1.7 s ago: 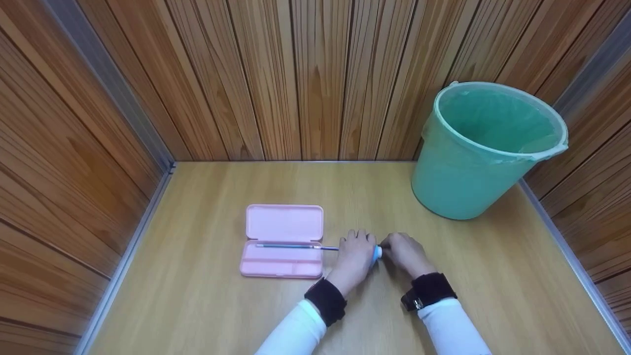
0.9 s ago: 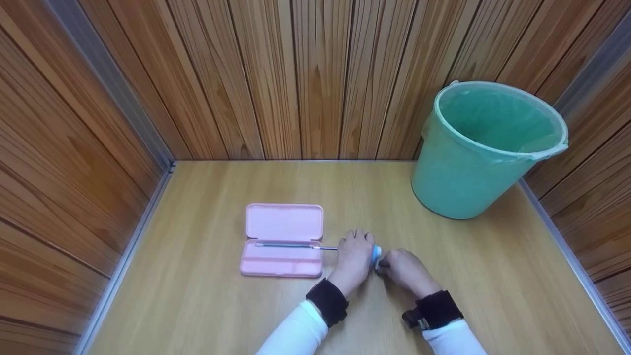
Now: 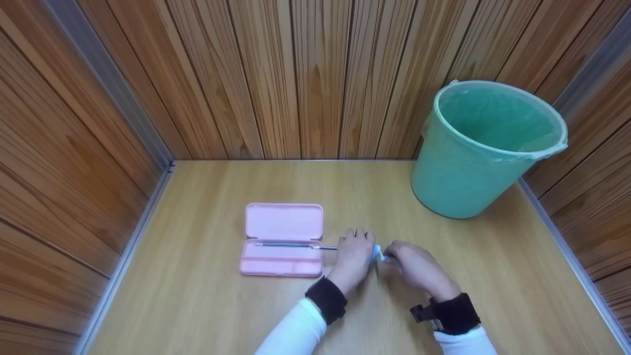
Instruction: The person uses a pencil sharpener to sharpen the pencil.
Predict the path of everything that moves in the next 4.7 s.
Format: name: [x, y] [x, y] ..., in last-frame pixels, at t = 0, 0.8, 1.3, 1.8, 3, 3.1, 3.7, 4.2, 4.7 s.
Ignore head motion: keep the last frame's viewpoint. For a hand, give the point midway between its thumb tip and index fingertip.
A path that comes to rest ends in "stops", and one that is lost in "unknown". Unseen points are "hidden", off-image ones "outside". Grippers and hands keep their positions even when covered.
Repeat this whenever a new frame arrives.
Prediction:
right hand: [390, 259] [386, 234] [385, 233] [385, 244] [390, 261] [389, 256] [387, 234] [386, 233] [385, 252]

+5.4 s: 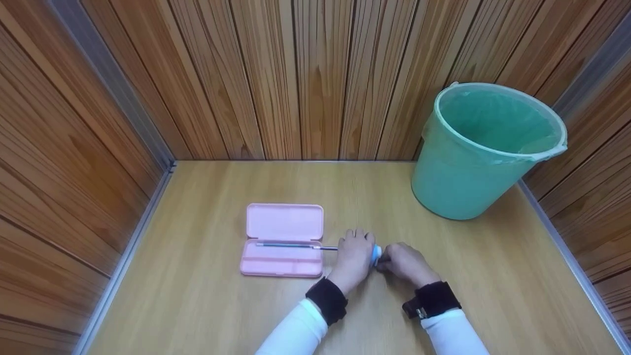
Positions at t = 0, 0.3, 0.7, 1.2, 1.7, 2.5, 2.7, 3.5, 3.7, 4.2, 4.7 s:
left hand: [371, 249] [371, 248] [373, 253] [376, 250] [349, 244] [347, 249] [349, 249] [347, 249] stops
right hand: [383, 270] [383, 271] [382, 266] [385, 263] [370, 249] [350, 248] stops

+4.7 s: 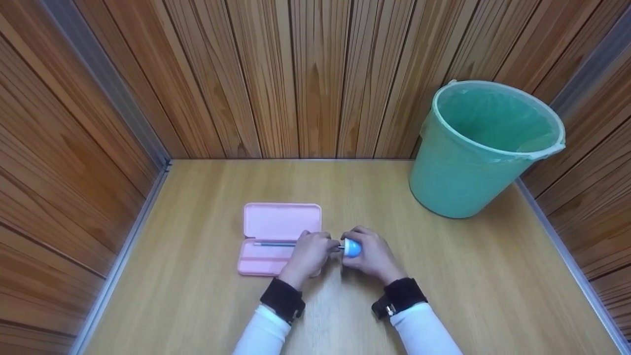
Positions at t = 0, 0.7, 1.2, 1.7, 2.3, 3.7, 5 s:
short dark pencil: [333, 247] [330, 247] [328, 247] [247, 237] [263, 238] [279, 253] [276, 255]
left hand: [341, 249] [339, 251] [336, 251] [259, 237] [275, 240] [281, 248] [284, 247]

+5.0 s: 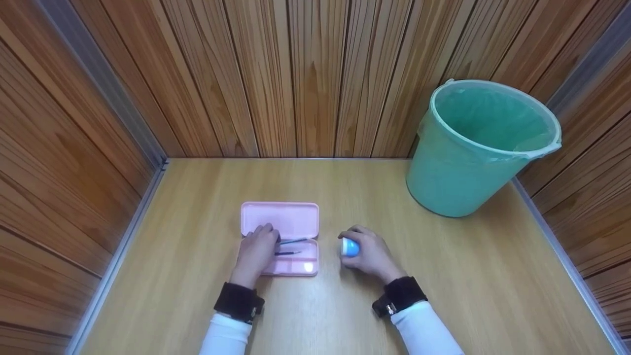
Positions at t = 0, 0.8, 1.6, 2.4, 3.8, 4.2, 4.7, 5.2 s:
teal striped pencil: [282, 243] [306, 248] [321, 246] [323, 247] [327, 247] [330, 247] stops
left hand: [282, 246] [308, 249] [322, 248] [323, 248] [327, 248] stops

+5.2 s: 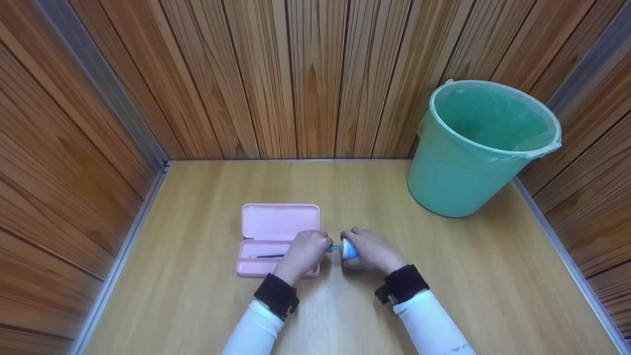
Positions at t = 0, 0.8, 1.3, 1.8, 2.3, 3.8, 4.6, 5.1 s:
left hand: [332, 249] [330, 251] [333, 249] [344, 244] [354, 247] [368, 247] stops
right hand: [347, 250] [346, 250] [346, 250] [349, 248] [379, 252] [386, 264] [387, 251] [386, 244]

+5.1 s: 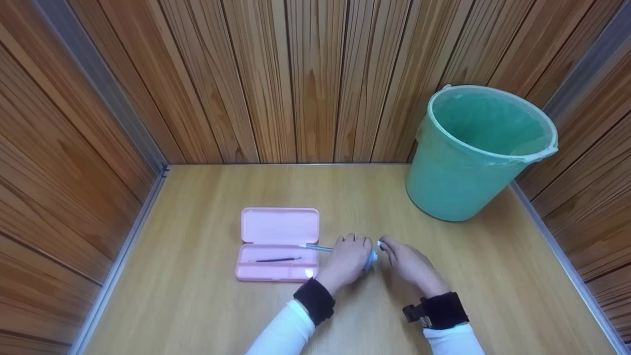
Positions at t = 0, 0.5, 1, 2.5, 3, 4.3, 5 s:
right hand: [385, 248] [383, 241] [382, 243] [382, 261] [382, 271] [382, 284] [383, 277]

